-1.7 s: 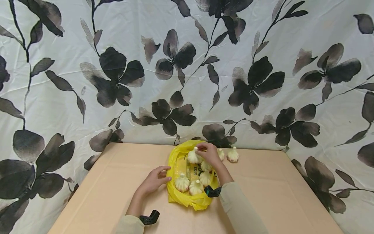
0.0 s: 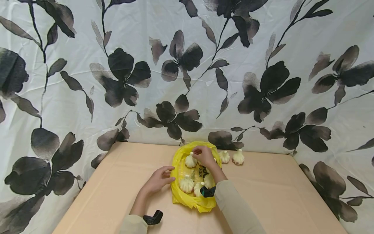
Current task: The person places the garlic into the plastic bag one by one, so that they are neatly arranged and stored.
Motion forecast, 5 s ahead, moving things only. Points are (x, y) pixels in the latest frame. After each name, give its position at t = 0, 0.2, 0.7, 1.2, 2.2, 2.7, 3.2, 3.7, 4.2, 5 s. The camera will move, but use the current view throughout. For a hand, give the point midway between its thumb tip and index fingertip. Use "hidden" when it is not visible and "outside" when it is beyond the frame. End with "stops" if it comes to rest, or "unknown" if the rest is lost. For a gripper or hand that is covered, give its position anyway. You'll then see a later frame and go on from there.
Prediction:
right hand: (191, 154) (191, 154) (195, 154) (203, 154) (218, 149) (222, 150) (224, 152) stops

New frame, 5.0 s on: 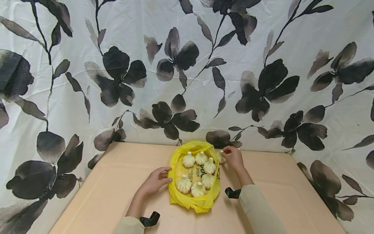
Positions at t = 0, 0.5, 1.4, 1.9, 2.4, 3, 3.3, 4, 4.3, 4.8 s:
white garlic bulb: (221, 157) (222, 160) (221, 167) (220, 169) (220, 168) (213, 166) (206, 167) (194, 168) (191, 170) (188, 172)
left hand: (170, 175) (169, 176) (165, 181) stops
right hand: (222, 153) (223, 155) (224, 160) (225, 163) (225, 161) (218, 158) (210, 158) (197, 160) (194, 162) (190, 163)

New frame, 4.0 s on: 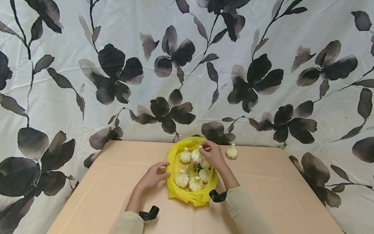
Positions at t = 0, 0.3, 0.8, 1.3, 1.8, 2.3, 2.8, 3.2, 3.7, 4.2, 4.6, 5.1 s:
white garlic bulb: (197, 155) (194, 157) (191, 159) (189, 161) (187, 162) (184, 162) (182, 165) stops
right hand: (199, 148) (196, 150) (192, 152) (190, 153) (188, 154) (184, 155) (182, 158) (181, 160) (185, 156) (191, 154) (195, 151) (201, 149)

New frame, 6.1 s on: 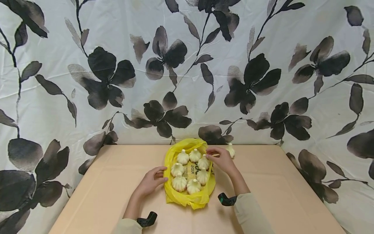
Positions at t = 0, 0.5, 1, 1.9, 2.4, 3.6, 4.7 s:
right hand: (205, 154) (211, 156) (217, 154) (223, 155) (225, 155) (231, 154) (230, 148)

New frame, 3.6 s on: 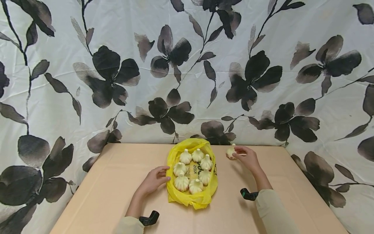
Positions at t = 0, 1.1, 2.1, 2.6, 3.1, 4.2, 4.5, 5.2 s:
white garlic bulb: (231, 153) (231, 153) (230, 152) (229, 153) (229, 154) (219, 159) (214, 158) (208, 153)
right hand: (233, 152) (233, 146) (233, 146) (233, 148) (231, 148) (224, 151) (219, 150) (208, 146)

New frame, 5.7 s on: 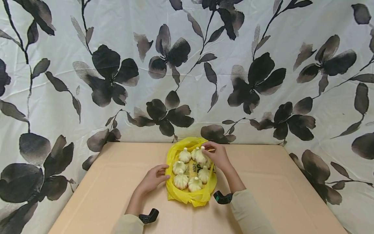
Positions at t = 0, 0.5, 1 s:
white garlic bulb: (200, 157) (197, 161) (194, 164)
right hand: (201, 149) (196, 154) (194, 157)

